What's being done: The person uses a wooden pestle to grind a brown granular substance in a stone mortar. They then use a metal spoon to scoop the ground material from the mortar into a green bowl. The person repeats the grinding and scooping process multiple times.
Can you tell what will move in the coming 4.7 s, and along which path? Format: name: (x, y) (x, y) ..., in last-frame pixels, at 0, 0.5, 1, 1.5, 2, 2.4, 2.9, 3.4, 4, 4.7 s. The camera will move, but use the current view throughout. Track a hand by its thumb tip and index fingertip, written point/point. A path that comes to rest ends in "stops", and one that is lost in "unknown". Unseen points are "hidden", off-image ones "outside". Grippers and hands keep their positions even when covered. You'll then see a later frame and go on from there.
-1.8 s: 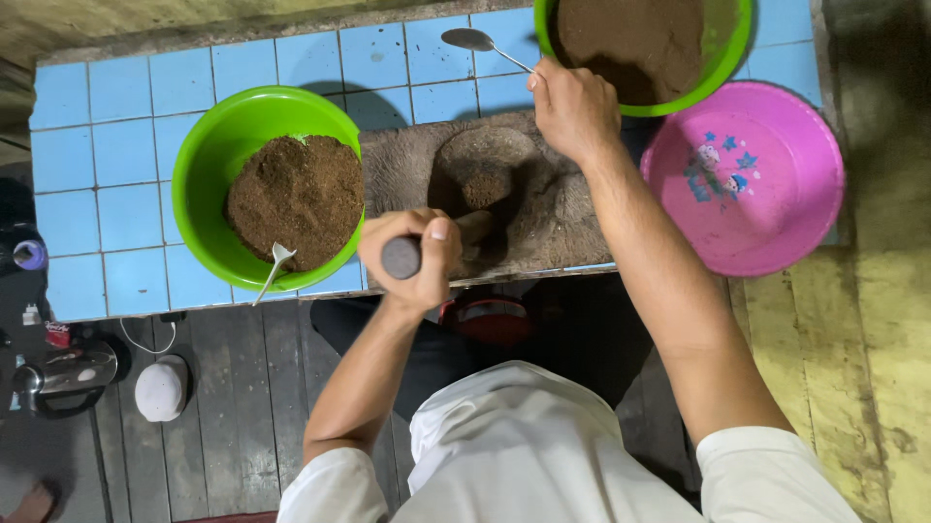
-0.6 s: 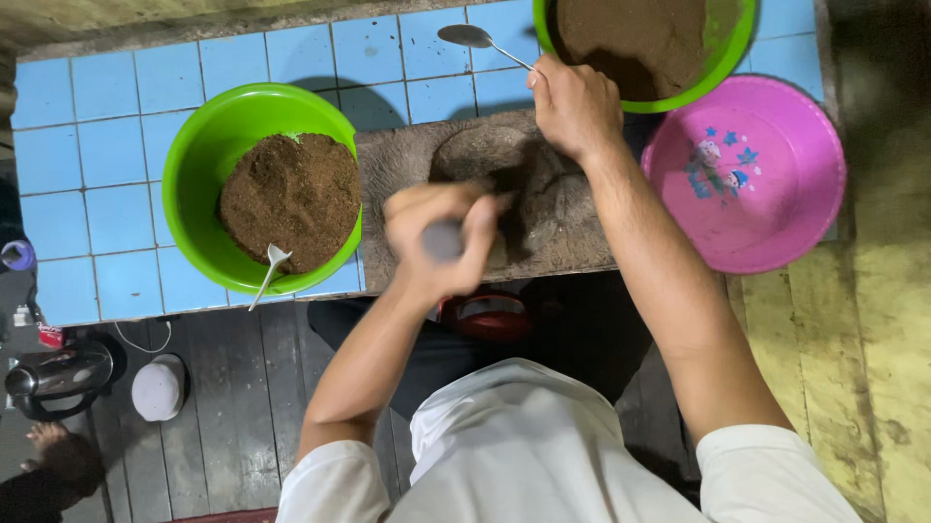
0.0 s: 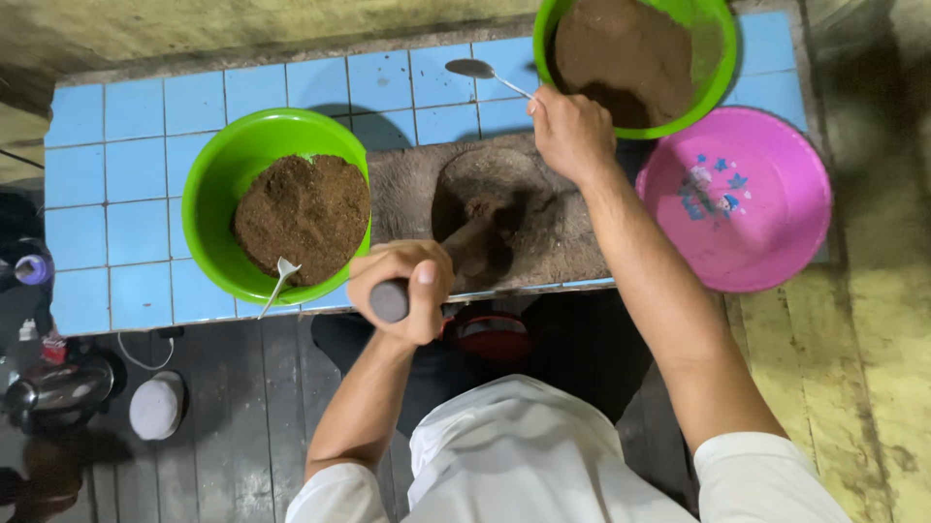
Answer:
dark wooden pestle: (455, 247) (476, 238) (459, 241) (477, 250) (487, 223) (467, 243) (478, 219) (470, 254) (494, 245) (497, 237)
left hand: (432, 259)/(419, 293) (475, 248)/(460, 279) (442, 275)/(429, 302) (470, 263)/(457, 292) (502, 234)/(477, 263) (451, 246)/(442, 278) (489, 221)/(470, 252) (483, 283)/(461, 306) (525, 289)/(498, 306) (527, 272)/(498, 291)

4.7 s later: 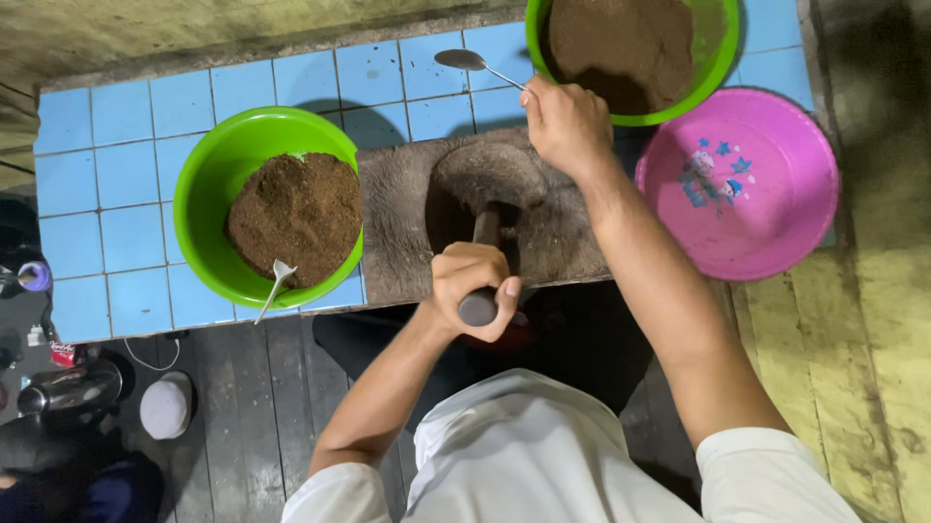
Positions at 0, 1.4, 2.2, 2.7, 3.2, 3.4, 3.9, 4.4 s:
dark wooden pestle: (486, 243) (446, 257) (451, 253) (463, 229) (450, 258) (451, 238) (466, 248) (473, 228)
left hand: (517, 279)/(490, 297) (426, 256)/(409, 290) (430, 251)/(419, 284) (452, 224)/(433, 259) (436, 272)/(423, 303) (452, 281)/(433, 302) (460, 264)/(446, 289) (480, 225)/(454, 258)

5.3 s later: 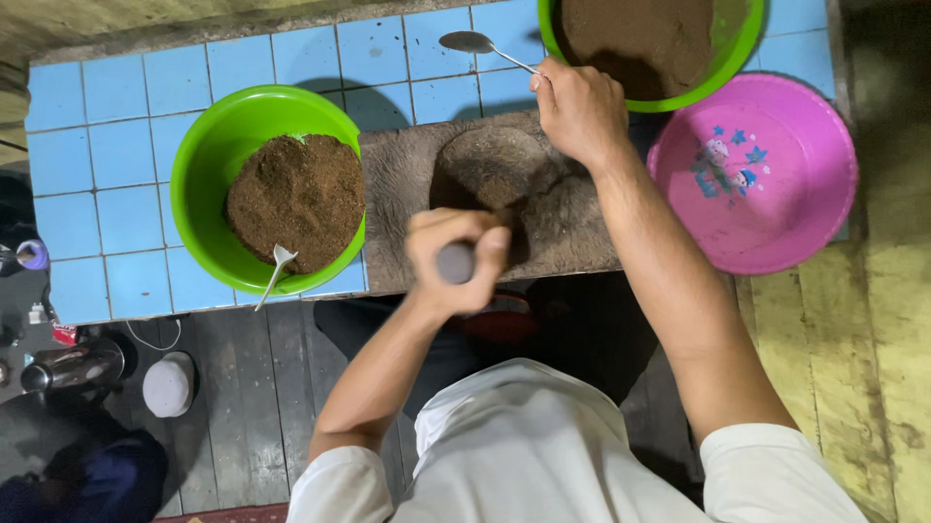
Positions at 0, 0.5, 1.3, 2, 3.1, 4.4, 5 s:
dark wooden pestle: (473, 244) (465, 246) (457, 233) (467, 228) (465, 237) (480, 230) (422, 227)
left hand: (501, 228)/(492, 252) (443, 250)/(433, 285) (416, 221)/(419, 258) (433, 214)/(443, 253) (434, 223)/(427, 263) (487, 202)/(469, 244) (358, 243)/(367, 271)

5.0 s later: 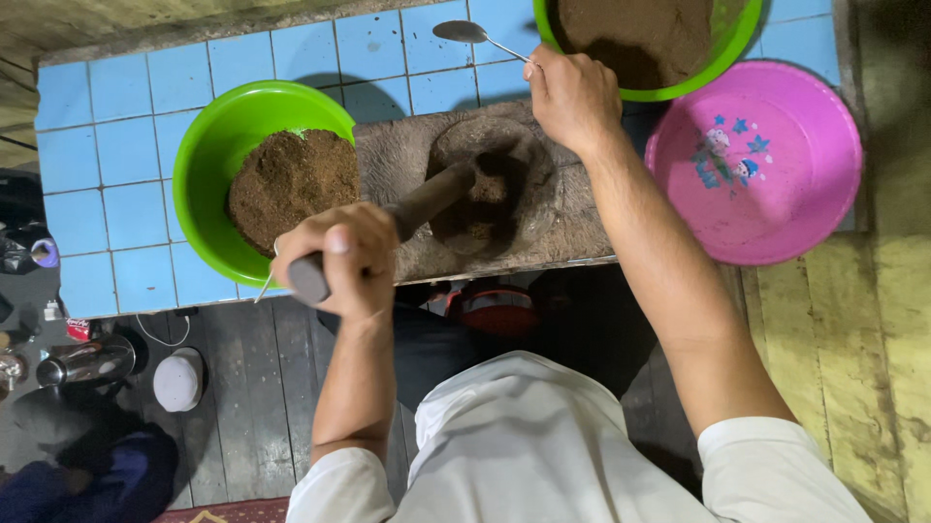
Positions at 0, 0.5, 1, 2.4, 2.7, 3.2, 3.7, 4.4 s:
dark wooden pestle: (409, 212) (466, 222) (457, 211) (444, 231) (420, 241) (439, 234) (435, 203) (424, 217)
left hand: (345, 228)/(356, 257) (446, 219)/(442, 254) (428, 183)/(445, 230) (444, 239)/(424, 268) (445, 212)/(432, 259) (416, 214)/(410, 254) (416, 194)/(409, 237) (403, 211)/(388, 254)

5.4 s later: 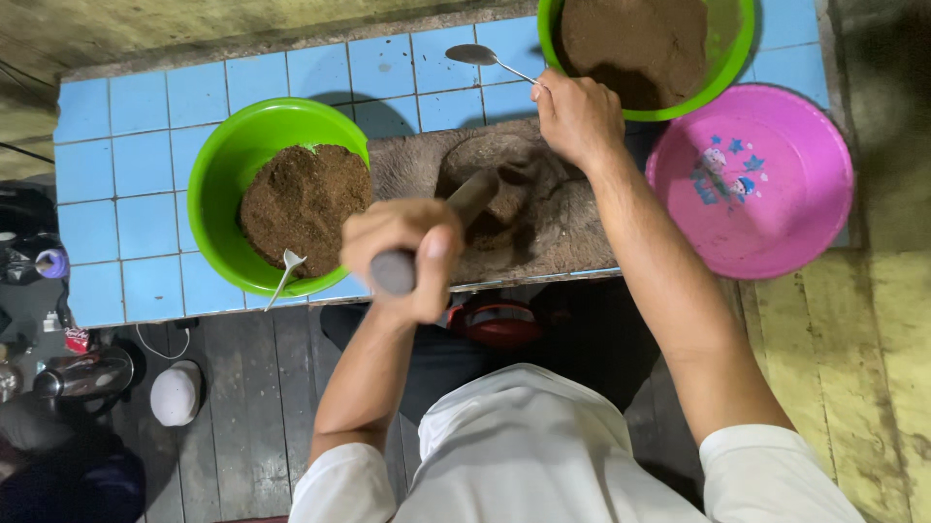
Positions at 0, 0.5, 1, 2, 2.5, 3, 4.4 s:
dark wooden pestle: (455, 212) (475, 234) (462, 236) (485, 224) (474, 240) (485, 223) (454, 237)
left hand: (444, 226)/(427, 261) (469, 241)/(451, 272) (476, 218)/(455, 254) (516, 200)/(494, 232) (474, 247)/(462, 276) (488, 213)/(468, 246) (444, 272)/(430, 297)

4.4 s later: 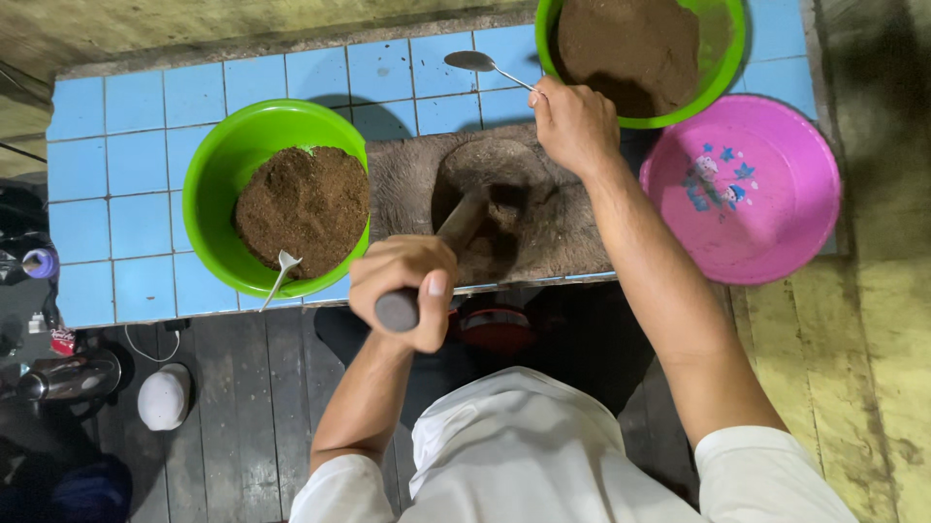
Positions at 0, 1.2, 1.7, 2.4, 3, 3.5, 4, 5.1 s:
dark wooden pestle: (452, 237) (482, 229) (396, 256) (376, 231) (377, 228) (376, 227) (375, 221) (374, 212)
metal spoon: (502, 73) (501, 72) (522, 42) (531, 187) (531, 200) (526, 187) (525, 193) (527, 206)
left hand: (442, 271)/(427, 296) (479, 245)/(462, 272) (322, 262)/(335, 283) (239, 226)/(276, 240) (237, 227)/(276, 239) (239, 227)/(274, 234) (249, 218)/(276, 225) (312, 214)/(269, 218)
right hand: (541, 97)/(538, 107) (542, 100)/(535, 107) (545, 91)/(536, 71) (569, 205)/(553, 198) (565, 223)/(552, 206) (559, 216)/(547, 201) (555, 218)/(543, 206) (554, 239)/(546, 220)

